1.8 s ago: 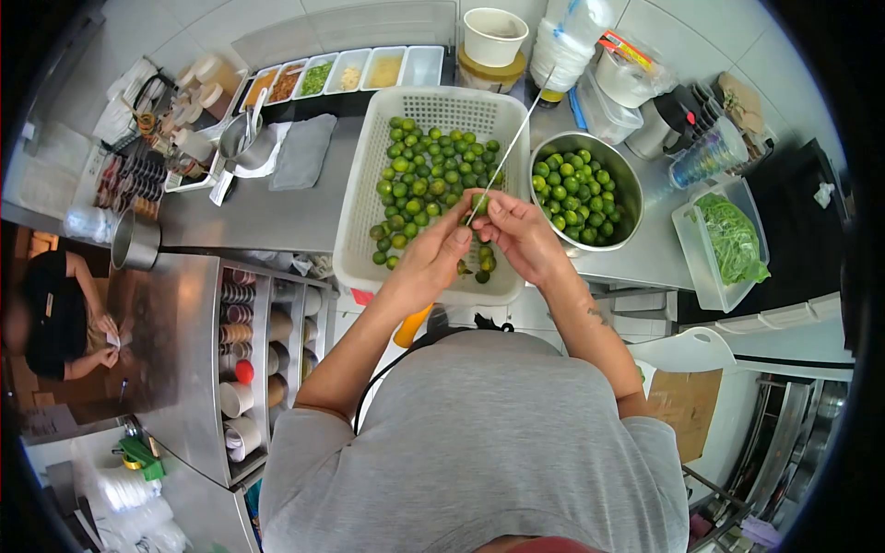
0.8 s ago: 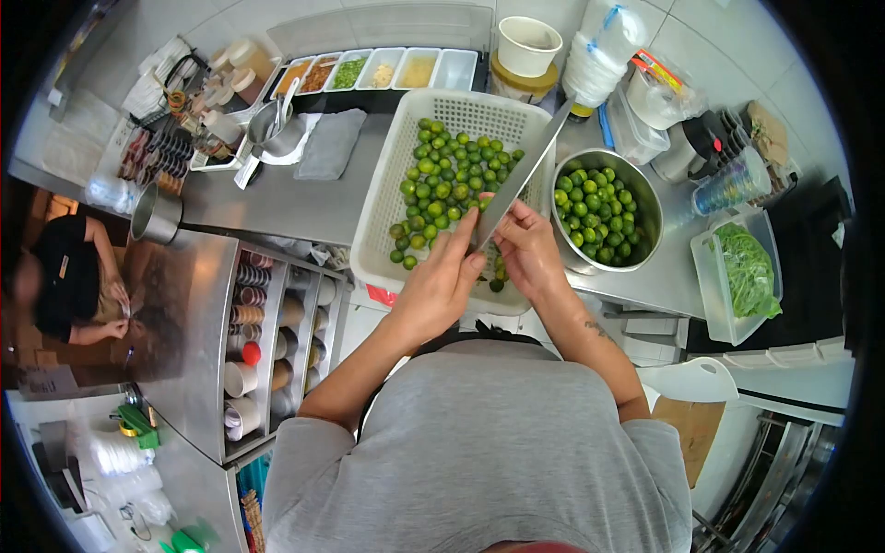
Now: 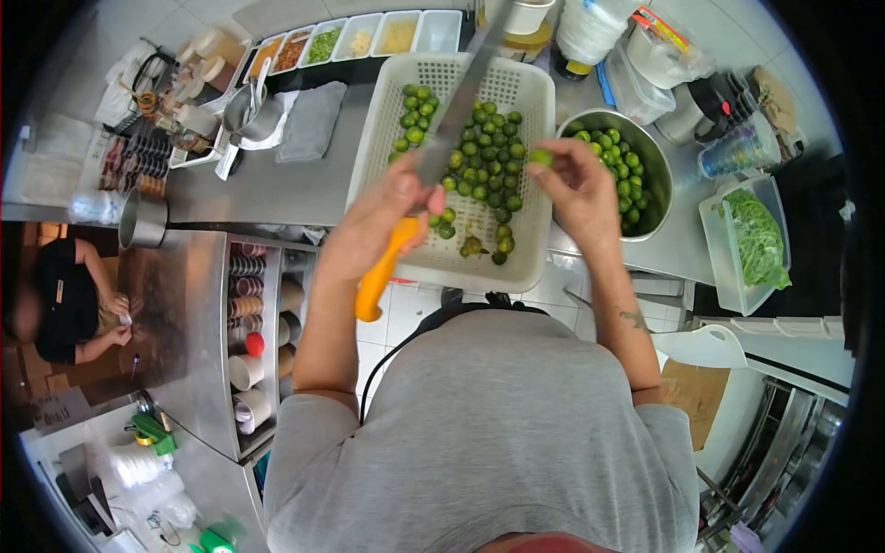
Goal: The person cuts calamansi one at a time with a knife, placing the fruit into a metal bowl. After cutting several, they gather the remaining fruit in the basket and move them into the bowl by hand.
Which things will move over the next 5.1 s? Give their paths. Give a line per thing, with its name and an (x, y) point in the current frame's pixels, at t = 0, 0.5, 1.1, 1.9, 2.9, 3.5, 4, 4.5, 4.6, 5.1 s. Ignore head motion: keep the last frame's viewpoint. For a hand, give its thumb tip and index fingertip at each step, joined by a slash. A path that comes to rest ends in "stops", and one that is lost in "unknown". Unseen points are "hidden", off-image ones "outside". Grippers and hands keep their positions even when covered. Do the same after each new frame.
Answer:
long knife with orange handle: (430, 169) (419, 166) (462, 173) (446, 234) (362, 384) (426, 438) (425, 432) (415, 417) (401, 402) (476, 231)
green calamansi: hidden hidden (483, 163) (473, 174) (565, 192) (623, 191) hidden hidden hidden hidden
green calamansi: hidden hidden hidden hidden hidden hidden hidden hidden (404, 226) (470, 202)
left hand: (410, 171)/(440, 160) (405, 168)/(430, 166) (452, 179)/(470, 172) (444, 256)/(415, 210) (355, 382)/(363, 373) (425, 424)/(430, 425) (414, 419)/(423, 420) (398, 402)/(409, 404) (382, 388)/(388, 386) (479, 244)/(461, 214)
right hand: (538, 174)/(541, 150) (424, 234)/(415, 221) (491, 167)/(478, 153) (480, 178)/(464, 164) (567, 209)/(556, 181) (628, 199)/(619, 183) (427, 248)/(416, 246) (410, 236)/(395, 231) (415, 230)/(395, 223) (471, 212)/(450, 196)

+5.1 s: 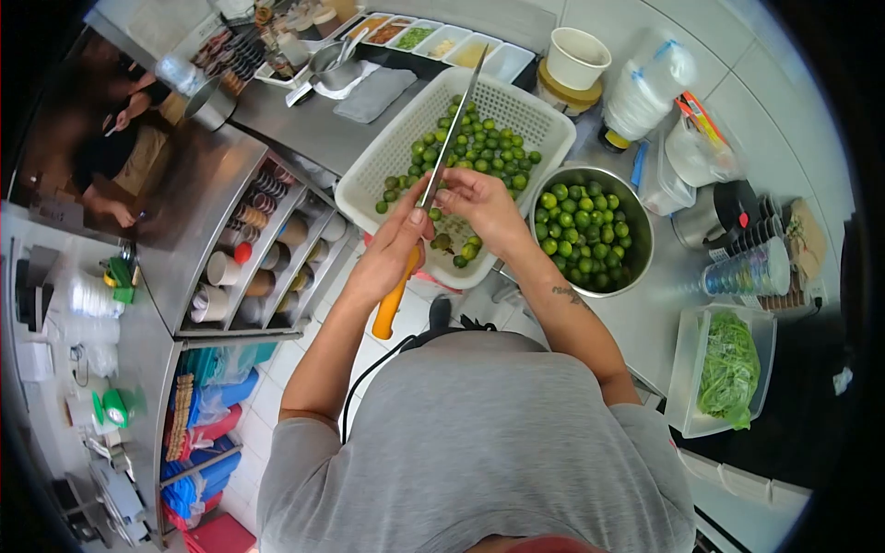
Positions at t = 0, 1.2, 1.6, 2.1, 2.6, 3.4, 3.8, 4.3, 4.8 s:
long knife with orange handle: (426, 203) (477, 195) (377, 168) (367, 183) (436, 182) (468, 193) (495, 202) (336, 160) (372, 167)
green calamansi: hidden hidden hidden (402, 182) (462, 176) (476, 172) (523, 196) hidden hidden
left hand: (416, 206)/(427, 191) (472, 209)/(470, 184) (378, 172)/(381, 159) (360, 193)/(368, 180) (422, 181)/(449, 191) (459, 216)/(455, 179) (488, 209)/(494, 185) (332, 167)/(341, 151) (357, 176)/(380, 163)
right hand: (437, 194)/(428, 178) (478, 202)/(471, 190) (489, 199)/(482, 175) (413, 186)/(405, 183) (466, 178)/(457, 162) (484, 173)/(474, 160) (528, 199)/(523, 185) (394, 212)/(386, 208) (426, 161)/(411, 151)

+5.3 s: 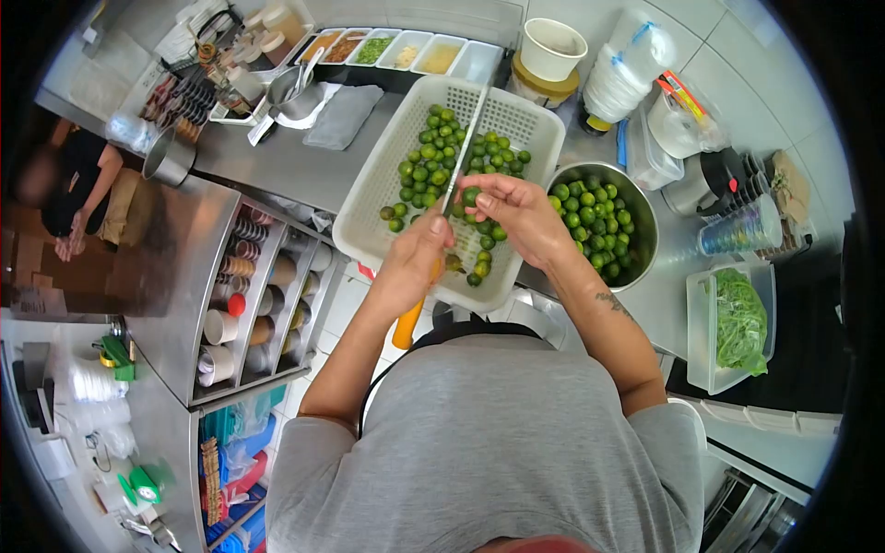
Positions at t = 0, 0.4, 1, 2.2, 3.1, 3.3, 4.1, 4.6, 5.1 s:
long knife with orange handle: (445, 210) (460, 215) (491, 227) (318, 324) (461, 223) (466, 225) (536, 220) (453, 198) (393, 152)
green calamansi: (472, 196) (484, 203) (500, 194) hidden hidden hidden hidden hidden hidden
green calamansi: hidden hidden hidden (390, 220) (488, 206) (510, 195) hidden hidden hidden
left hand: (441, 219)/(456, 209) (460, 227)/(465, 206) (490, 252)/(477, 210) (303, 317)/(327, 327) (459, 231)/(466, 213) (469, 235)/(469, 215) (535, 235)/(524, 208) (463, 181)/(461, 174) (381, 147)/(406, 160)
right hand: (475, 201)/(462, 182) (489, 206)/(475, 190) (508, 200)/(497, 181) (394, 233)/(381, 227) (495, 205)/(478, 191) (517, 198)/(500, 184) (540, 214)/(530, 199) (575, 214)/(576, 188) (425, 207)/(419, 203)

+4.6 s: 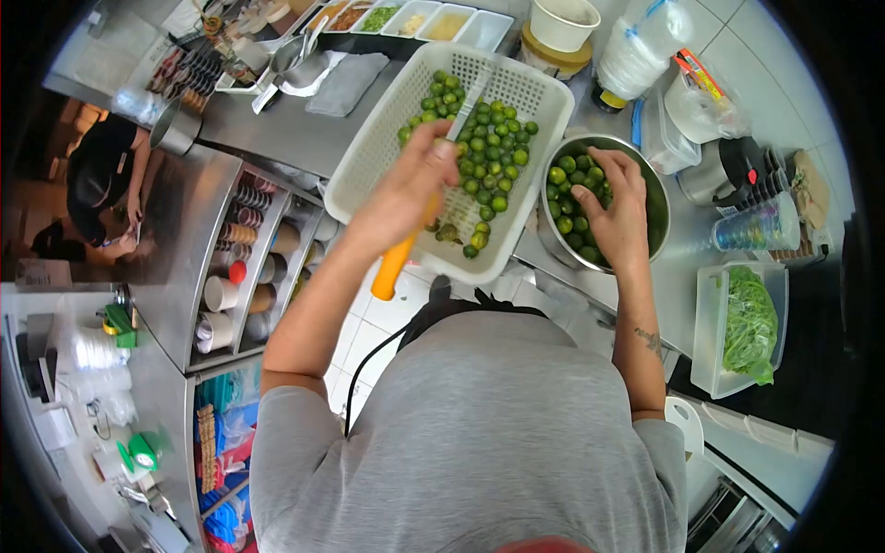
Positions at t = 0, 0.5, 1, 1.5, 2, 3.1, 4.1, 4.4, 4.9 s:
long knife with orange handle: (441, 159) (383, 114) (426, 147) (458, 175) (469, 171) (376, 139) (432, 160) (437, 152) (380, 134)
green calamansi: hidden (412, 170) (455, 143) (487, 138) (480, 172) hidden hidden hidden hidden
left hand: (449, 140)/(453, 136) (368, 107)/(398, 122) (414, 145)/(438, 153) (447, 194)/(447, 157) (462, 178)/(465, 149) (366, 145)/(388, 132) (422, 184)/(417, 144) (430, 165)/(432, 142) (368, 138)/(389, 121)
right hand: (579, 186)/(581, 159) (423, 175)/(418, 170) (461, 144)/(451, 132) (490, 146)/(482, 129) (489, 165)/(479, 154) (439, 130)/(425, 125) (450, 143)/(444, 132) (445, 158)/(441, 146) (463, 189)/(455, 171)

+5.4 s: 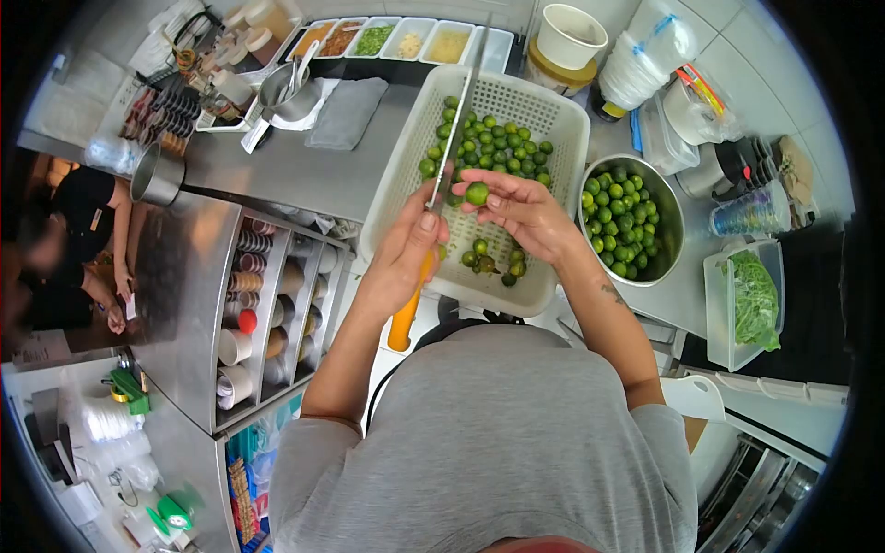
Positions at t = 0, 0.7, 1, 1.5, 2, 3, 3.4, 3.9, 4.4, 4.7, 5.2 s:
long knife with orange handle: (434, 202) (491, 218) (501, 216) (458, 197) (436, 207) (488, 203) (456, 198) (433, 198) (427, 205) (474, 214) (493, 214)
green calamansi: (477, 194) (514, 182) (505, 187) hidden hidden hidden hidden hidden hidden hidden hidden
green calamansi: hidden hidden hidden hidden hidden hidden hidden (472, 199) (481, 179) (504, 182) (496, 189)
left hand: (432, 211)/(439, 184) (486, 237)/(477, 213) (498, 240)/(487, 198) (463, 199)/(467, 188) (432, 215)/(442, 201) (486, 231)/(474, 189) (455, 212)/(455, 183) (432, 212)/(428, 184) (425, 215)/(429, 193) (470, 229)/(467, 197) (488, 240)/(477, 199)
right hand: (486, 199)/(465, 178) (519, 190)/(506, 170) (513, 197)/(504, 178) (600, 208)/(601, 182) (474, 221)/(456, 211) (487, 210)/(475, 199) (602, 195)/(605, 167) (486, 205)/(476, 197) (492, 180)/(469, 169) (513, 181)/(494, 163) (504, 197)/(493, 182)

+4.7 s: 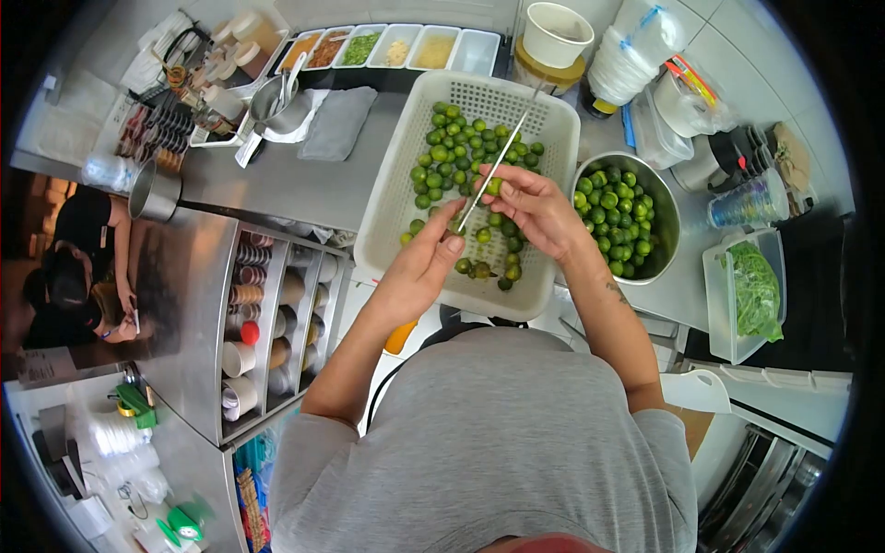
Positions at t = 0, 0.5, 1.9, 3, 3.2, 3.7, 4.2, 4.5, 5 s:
long knife with orange handle: (463, 221) (483, 221) (422, 212) (469, 235) (479, 222) (430, 208) (422, 215) (442, 213) (450, 210)
green calamansi: hidden hidden (485, 181) (473, 196) hidden hidden hidden hidden hidden
green calamansi: hidden hidden hidden hidden hidden hidden (461, 208) (474, 195) (474, 203)
left hand: (460, 237)/(457, 204) (479, 247)/(467, 206) (422, 226)/(426, 195) (465, 262)/(451, 215) (475, 249)/(464, 203) (433, 220)/(430, 185) (419, 231)/(419, 202) (440, 231)/(441, 202) (449, 223)/(456, 202)
right hand: (503, 186)/(483, 169) (494, 202)/(483, 187) (501, 178)/(471, 162) (484, 208)/(471, 189) (482, 221)/(469, 206) (560, 194)/(549, 174) (471, 211)/(450, 198) (483, 195)/(464, 181) (485, 202)/(463, 190)

